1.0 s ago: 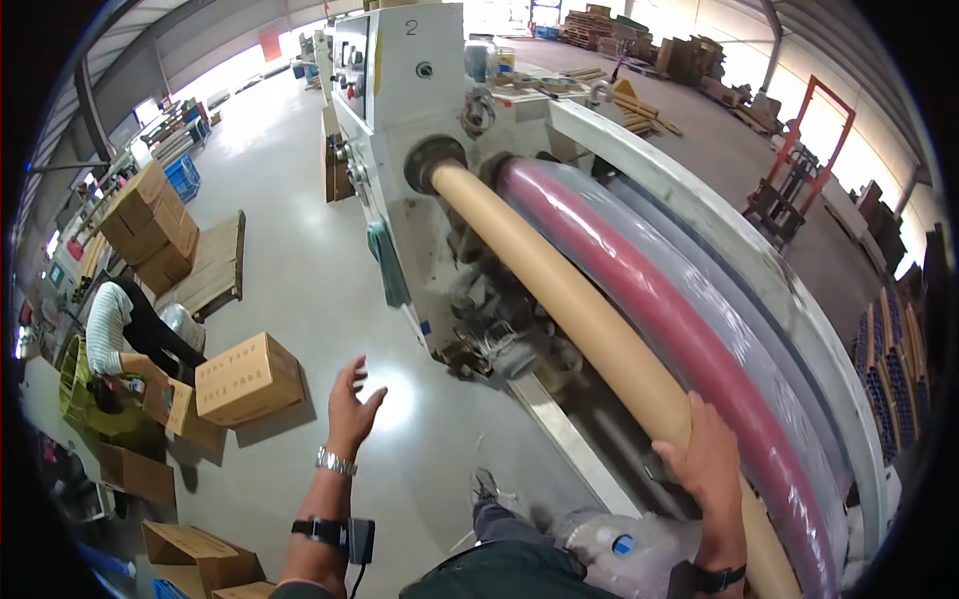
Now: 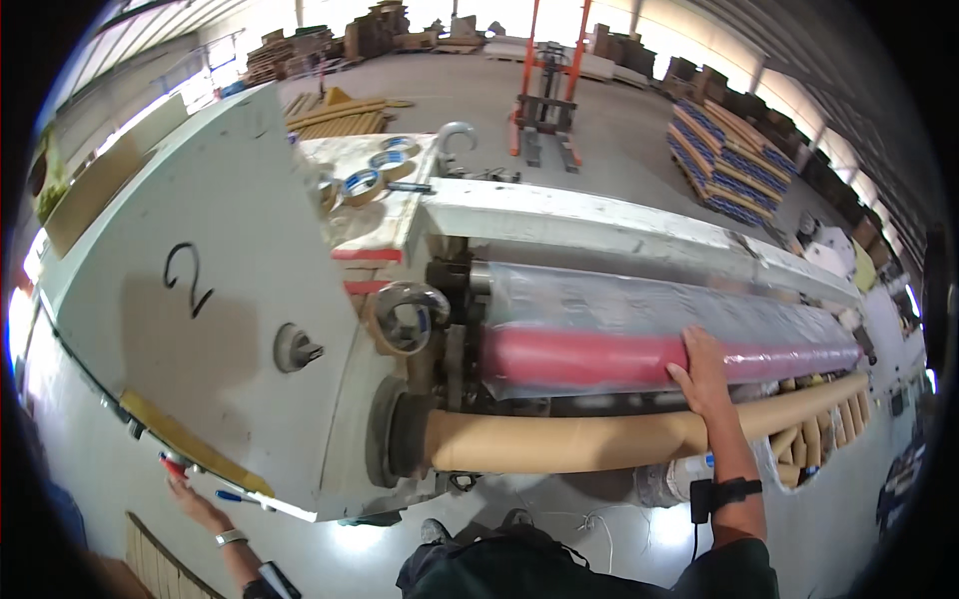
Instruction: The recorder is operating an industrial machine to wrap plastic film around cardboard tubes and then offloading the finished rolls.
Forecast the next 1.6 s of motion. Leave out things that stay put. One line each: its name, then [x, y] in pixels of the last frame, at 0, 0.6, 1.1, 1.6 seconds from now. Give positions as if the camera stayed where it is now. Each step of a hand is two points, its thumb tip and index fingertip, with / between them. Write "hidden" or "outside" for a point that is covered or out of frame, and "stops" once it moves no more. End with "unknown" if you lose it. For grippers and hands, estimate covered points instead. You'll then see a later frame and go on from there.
red film-covered roller: [659, 359] [655, 354] [649, 342] [648, 346]
left hand: [176, 478]/[170, 470] [184, 477]/[183, 464] [158, 465]/[130, 448] [150, 450]/[113, 429]
right hand: [671, 369]/[689, 329] [648, 378]/[670, 340] [667, 361]/[681, 330] [670, 357]/[684, 327]

